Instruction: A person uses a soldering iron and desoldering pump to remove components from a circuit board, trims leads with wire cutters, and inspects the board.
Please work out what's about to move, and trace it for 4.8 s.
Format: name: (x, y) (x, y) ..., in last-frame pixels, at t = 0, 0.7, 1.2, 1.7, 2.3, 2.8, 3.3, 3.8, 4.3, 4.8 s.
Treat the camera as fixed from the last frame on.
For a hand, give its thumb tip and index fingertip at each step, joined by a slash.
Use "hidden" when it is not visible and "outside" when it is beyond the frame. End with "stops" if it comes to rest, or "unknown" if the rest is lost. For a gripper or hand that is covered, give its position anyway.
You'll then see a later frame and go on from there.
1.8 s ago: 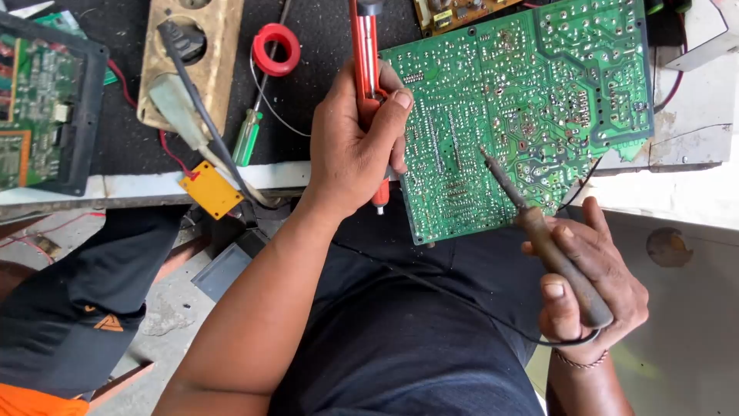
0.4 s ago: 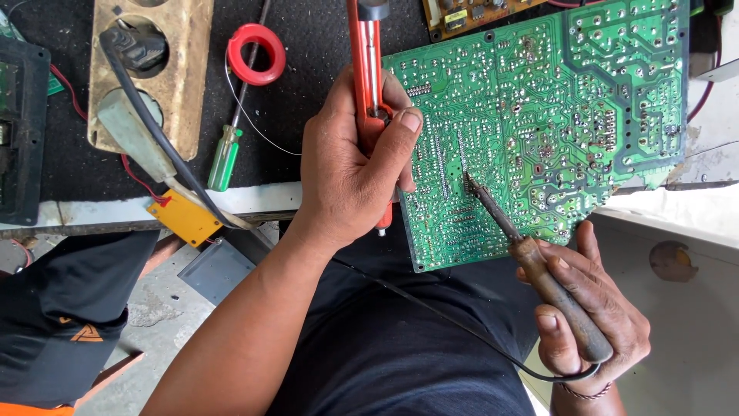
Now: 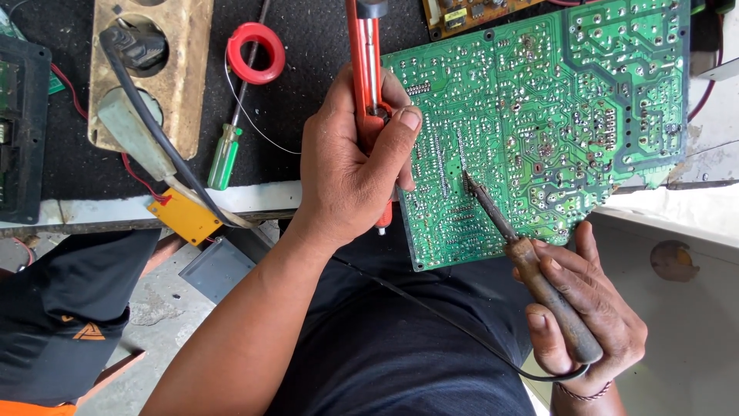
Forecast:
red desoldering pump: (372, 116) (372, 113) (373, 114) (375, 117) (337, 243) (263, 144) (379, 101) (402, 137) (440, 177) (434, 180)
soldering iron with worn handle: (531, 263) (524, 267) (524, 268) (524, 271) (523, 273) stops
right hand: (539, 309)/(545, 264) (525, 309)/(540, 268) (524, 313)/(539, 272) (526, 314)/(537, 272) (525, 315)/(534, 275) stops

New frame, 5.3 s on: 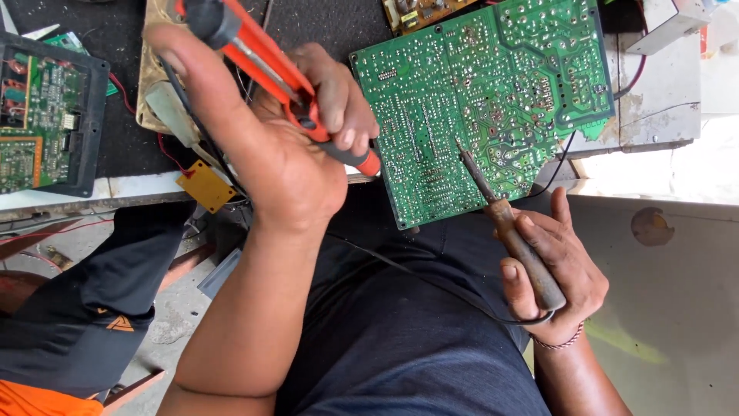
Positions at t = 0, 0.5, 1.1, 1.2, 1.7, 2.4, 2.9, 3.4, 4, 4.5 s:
red desoldering pump: (303, 114) (291, 84) (308, 68) (309, 69) (306, 69) (306, 68) (311, 62) (317, 60) stops
soldering iron with worn handle: (507, 223) (499, 225) (490, 215) (488, 213) (488, 214) (486, 216) (486, 216) (486, 217) (488, 215) (491, 214)
left hand: (174, 68)/(325, 126) (272, 51)/(302, 63) (345, 60)/(319, 48) (346, 58)/(318, 49) (341, 61)/(316, 51) (341, 61)/(315, 50) (335, 61)/(323, 43) (337, 55)/(331, 43) (346, 60)/(337, 46) (345, 62)/(336, 46)
right hand: (510, 261)/(521, 222) (504, 259)/(511, 220) (498, 247)/(502, 211) (496, 246)/(501, 210) (494, 246)/(499, 213) (492, 248)/(498, 218) (489, 249)/(496, 218) (489, 248)/(496, 218) (494, 250)/(501, 212) (501, 247)/(508, 212)

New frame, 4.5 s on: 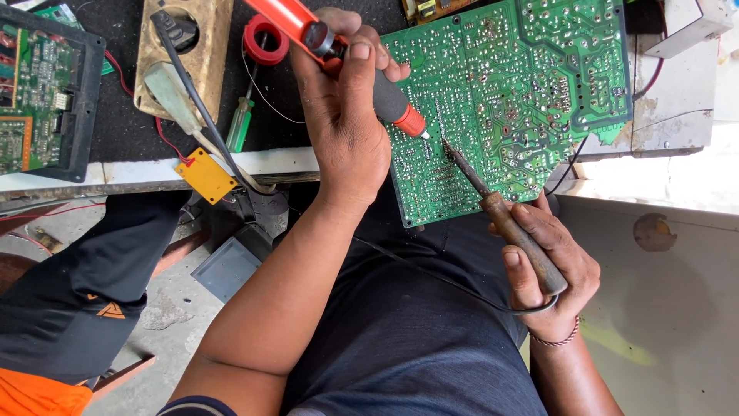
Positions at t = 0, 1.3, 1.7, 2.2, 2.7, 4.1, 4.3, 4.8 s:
red desoldering pump: (334, 53) (332, 53) (332, 50) (353, 62) (380, 102) (317, 67) (323, 53) (323, 54)
left hand: (362, 50)/(353, 33) (359, 50)/(350, 36) (361, 48)/(352, 34) (382, 59)/(376, 44) (418, 104)/(412, 85) (268, 25)/(329, 46) (345, 39)/(342, 39) (348, 43)/(342, 43)

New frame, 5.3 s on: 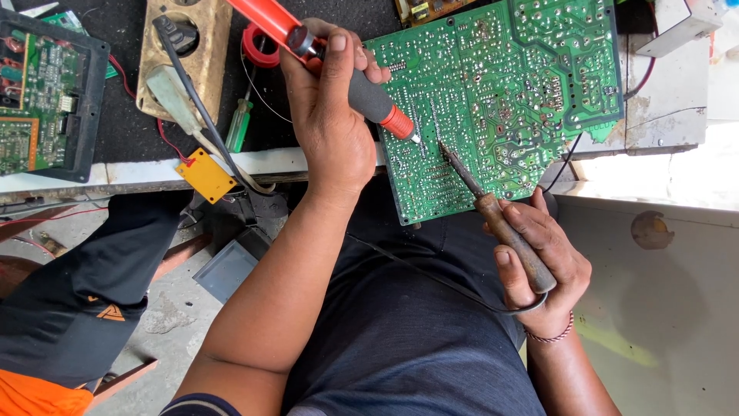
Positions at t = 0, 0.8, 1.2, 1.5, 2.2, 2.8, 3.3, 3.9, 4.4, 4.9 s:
red desoldering pump: (316, 55) (311, 53) (312, 48) (313, 49) (315, 47) (312, 48) (314, 48) (313, 47) (312, 48) (304, 45)
left hand: (340, 44)/(337, 47) (330, 44)/(323, 19) (330, 41)/(331, 23) (330, 37)/(334, 26) (335, 40)/(336, 27) (333, 39)/(334, 26) (334, 39)/(335, 26) (335, 40)/(334, 23) (334, 42)/(335, 25) (311, 37)/(323, 21)

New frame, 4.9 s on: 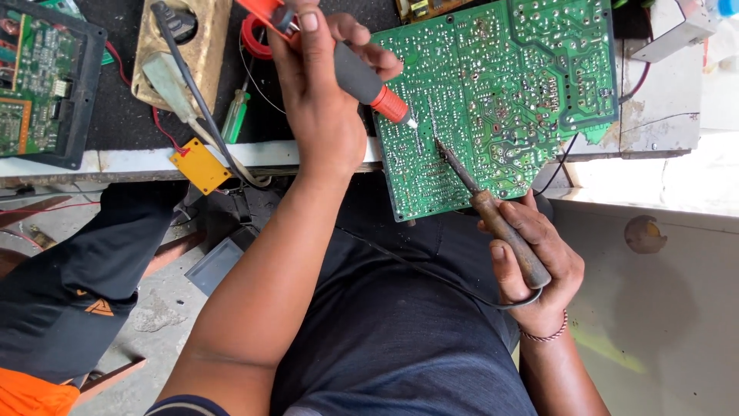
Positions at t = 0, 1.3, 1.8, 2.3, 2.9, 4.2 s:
red desoldering pump: (303, 35) (371, 94) (391, 110) (390, 98) (317, 83) (306, 55)
soldering iron with worn handle: (491, 213) (490, 213) (490, 214) (493, 214) (513, 216) (494, 215)
left hand: (310, 26)/(322, 11) (408, 99)/(404, 90) (434, 116)/(426, 104) (435, 96)/(425, 92) (273, 22)/(335, 88) (312, 30)/(330, 44)
right hand: (496, 245)/(502, 212) (496, 244)/(501, 211) (495, 245)/(500, 211) (501, 245)/(506, 211) (523, 252)/(531, 212) (503, 246)/(506, 213)

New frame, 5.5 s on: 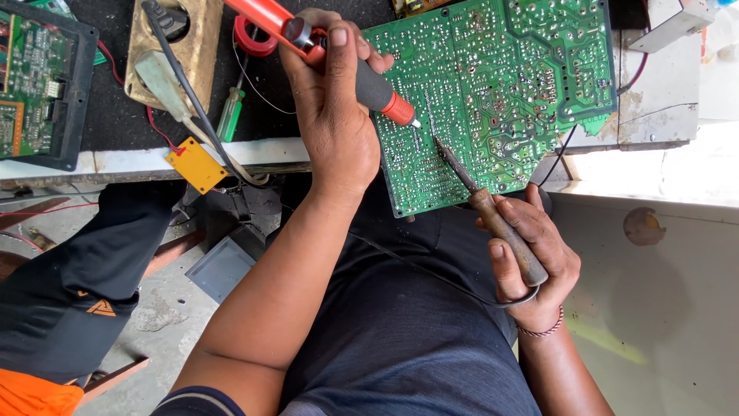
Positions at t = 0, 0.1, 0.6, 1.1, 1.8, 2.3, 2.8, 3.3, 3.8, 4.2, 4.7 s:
red desoldering pump: (313, 47) (316, 48) (331, 57) (365, 77) (357, 87) (291, 71) (299, 66) (299, 49) (308, 48) stops
soldering iron with worn handle: (488, 210) (488, 211) (488, 210) (488, 210) (497, 213) (504, 216) (498, 215) (497, 213) (494, 213) (491, 212) (487, 215)
left hand: (341, 37)/(338, 35) (344, 40)/(341, 36) (365, 53)/(358, 41) (396, 76)/(395, 65) (397, 84)/(393, 82) (260, 14)/(318, 66) (281, 29)/(319, 56) (303, 22)/(324, 45) (332, 39)/(329, 42) (340, 41)/(338, 39) (340, 37)/(335, 40)
right hand: (497, 243)/(499, 211) (495, 242)/(499, 210) (495, 241)/(499, 210) (494, 242)/(499, 209) (508, 246)/(511, 211) (514, 248)/(520, 212) (511, 247)/(514, 211) (508, 243)/(513, 207) (503, 243)/(508, 205) (502, 243)/(507, 207) (493, 248)/(498, 214)

